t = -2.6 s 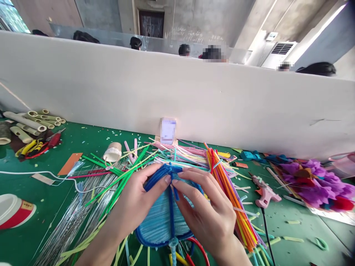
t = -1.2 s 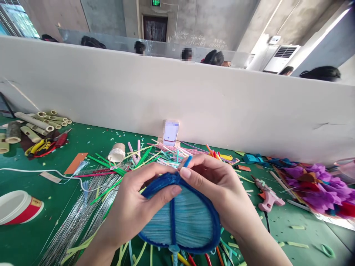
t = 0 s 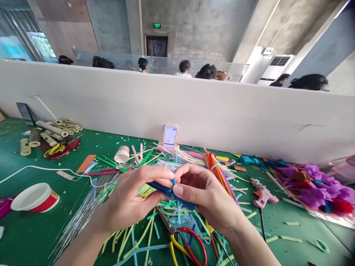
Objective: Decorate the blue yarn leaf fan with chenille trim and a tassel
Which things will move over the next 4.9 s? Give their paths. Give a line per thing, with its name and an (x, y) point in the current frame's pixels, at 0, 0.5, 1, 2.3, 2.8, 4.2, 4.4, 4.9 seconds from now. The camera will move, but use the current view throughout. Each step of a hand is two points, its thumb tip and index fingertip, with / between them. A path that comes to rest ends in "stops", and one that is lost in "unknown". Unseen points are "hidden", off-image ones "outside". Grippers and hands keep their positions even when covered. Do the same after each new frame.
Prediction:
blue yarn leaf fan: (173, 194) (164, 191) (170, 195) (142, 165) (149, 150) (177, 190) (177, 188) (176, 187)
left hand: (165, 189)/(171, 176) (165, 193)/(161, 175) (169, 192)/(169, 188) (137, 170)/(136, 159) (149, 149)/(152, 140) (177, 164)/(182, 160) (176, 165)/(177, 160) (170, 165)/(172, 165)
right hand: (172, 196)/(176, 180) (169, 194)/(166, 187) (173, 209)/(166, 190) (154, 169)/(151, 165) (160, 152)/(155, 151) (182, 169)/(182, 165) (181, 169)/(182, 166) (180, 168)/(179, 161)

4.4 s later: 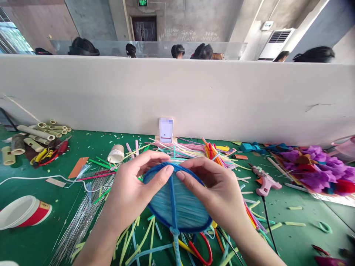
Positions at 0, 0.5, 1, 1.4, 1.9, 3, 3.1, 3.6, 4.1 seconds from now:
blue yarn leaf fan: (174, 198) (172, 198) (170, 195) (170, 194) (169, 194) (163, 200) (163, 200) stops
left hand: (172, 169)/(172, 162) (163, 170)/(166, 169) (162, 168)/(165, 163) (161, 165)/(163, 161) (162, 168)/(161, 163) (153, 177)/(155, 172) (153, 176)/(153, 170) (152, 174)/(151, 167) (154, 172)/(149, 157)
right hand: (177, 173)/(179, 169) (177, 173)/(175, 164) (176, 169)/(172, 163) (174, 168)/(171, 162) (171, 169)/(167, 162) (168, 175)/(164, 170) (168, 175)/(164, 170) (167, 175)/(161, 168) (166, 176)/(161, 169)

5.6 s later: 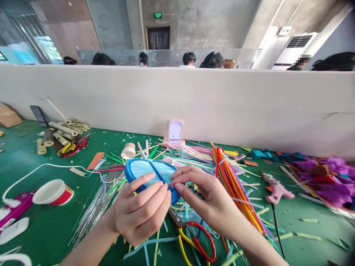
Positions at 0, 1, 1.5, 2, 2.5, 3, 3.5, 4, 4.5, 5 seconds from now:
blue yarn leaf fan: (154, 180) (165, 176) (162, 176) (158, 179) (153, 167) (159, 164) (159, 163) (158, 163) (157, 159) (155, 150)
short blue chenille stem: hidden hidden hidden hidden (197, 196) (197, 196) (197, 196) (211, 182) (179, 170) (203, 153)
left hand: (160, 199)/(168, 202) (164, 189)/(170, 182) (159, 182)/(161, 177) (157, 182)/(158, 178) (148, 172)/(146, 162) (155, 167)/(155, 159) (155, 166)/(157, 158) (156, 166)/(156, 157) (156, 163)/(155, 155) (147, 131)/(141, 121)
right hand: (178, 186)/(172, 187) (175, 189)/(171, 187) (166, 185)/(163, 172) (169, 181)/(159, 180) (228, 173)/(224, 173) (212, 198)/(205, 197) (205, 201)/(200, 199) (220, 182)/(219, 183) (188, 178)/(187, 171) (199, 157)/(203, 152)

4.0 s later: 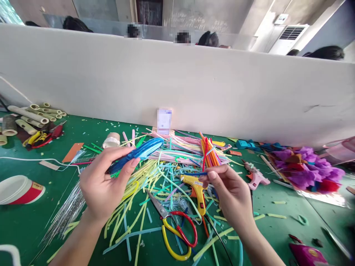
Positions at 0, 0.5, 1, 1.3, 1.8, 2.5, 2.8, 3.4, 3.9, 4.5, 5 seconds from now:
blue yarn leaf fan: (136, 155) (136, 151) (121, 141) (148, 167) (150, 166) (153, 167) (152, 167) (153, 168) stops
short blue chenille stem: (197, 174) (160, 163) (186, 145) (189, 146) (169, 152) (176, 139) (171, 142) (170, 154) (169, 161) stops
left hand: (135, 159)/(133, 149) (135, 155)/(132, 146) (111, 115)/(98, 98) (140, 135)/(143, 130) (140, 139)/(147, 133) (149, 145)/(149, 133) (147, 142)/(147, 134) (146, 142)/(149, 137) (151, 148)/(155, 138) (149, 150)/(152, 141) (148, 150)/(151, 141)
right hand: (206, 174)/(205, 175) (170, 173)/(168, 166) (182, 150)/(187, 144) (189, 153)/(184, 139) (174, 157)/(163, 147) (180, 142)/(175, 136) (175, 146)/(167, 138) (171, 160)/(163, 147) (168, 161)/(155, 152) (170, 157)/(156, 153) (167, 156)/(156, 153)

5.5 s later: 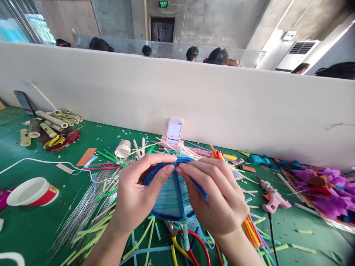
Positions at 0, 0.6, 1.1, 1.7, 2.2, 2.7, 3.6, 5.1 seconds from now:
blue yarn leaf fan: (176, 189) (179, 193) (179, 196) (181, 200) (169, 186) (178, 201) (145, 196) (146, 178)
short blue chenille stem: (196, 183) (188, 169) (178, 158) (169, 152) (167, 144) (176, 174) (150, 178) (151, 165)
left hand: (171, 168)/(176, 161) (169, 170)/(177, 163) (168, 169)/(174, 167) (168, 176)/(157, 166) (167, 171)/(143, 190) (148, 214)/(148, 200) (149, 196)/(152, 181) (142, 163)/(143, 152)
right hand: (187, 173)/(179, 170) (184, 170)/(181, 168) (175, 169)/(175, 156) (174, 176)/(180, 165) (170, 171)/(174, 167) (181, 202)/(182, 209) (146, 190)/(142, 177) (154, 177)/(143, 173)

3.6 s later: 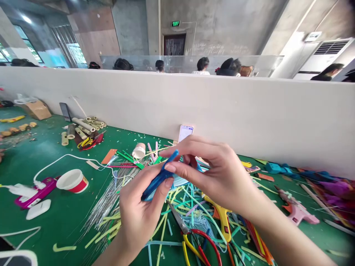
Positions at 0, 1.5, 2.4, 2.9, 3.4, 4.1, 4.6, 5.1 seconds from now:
blue yarn leaf fan: (166, 174) (165, 167) (174, 167) (170, 160) (177, 185) (162, 165) stops
short blue chenille stem: (171, 160) (169, 157) (189, 154) (200, 149) (198, 161) (180, 163) (181, 158) (176, 159)
left hand: (168, 179)/(171, 167) (162, 156)/(162, 148) (173, 166)/(173, 156) (167, 159)/(160, 140) (166, 166)/(171, 163) (159, 165)/(158, 152) (158, 161)/(157, 149) (159, 161)/(158, 150)
right hand: (169, 167)/(166, 159) (171, 167)/(164, 161) (188, 150)/(186, 152) (200, 151)/(202, 150) (195, 163)/(199, 164) (173, 166)/(178, 165) (173, 159)/(177, 156) (168, 158)/(174, 158)

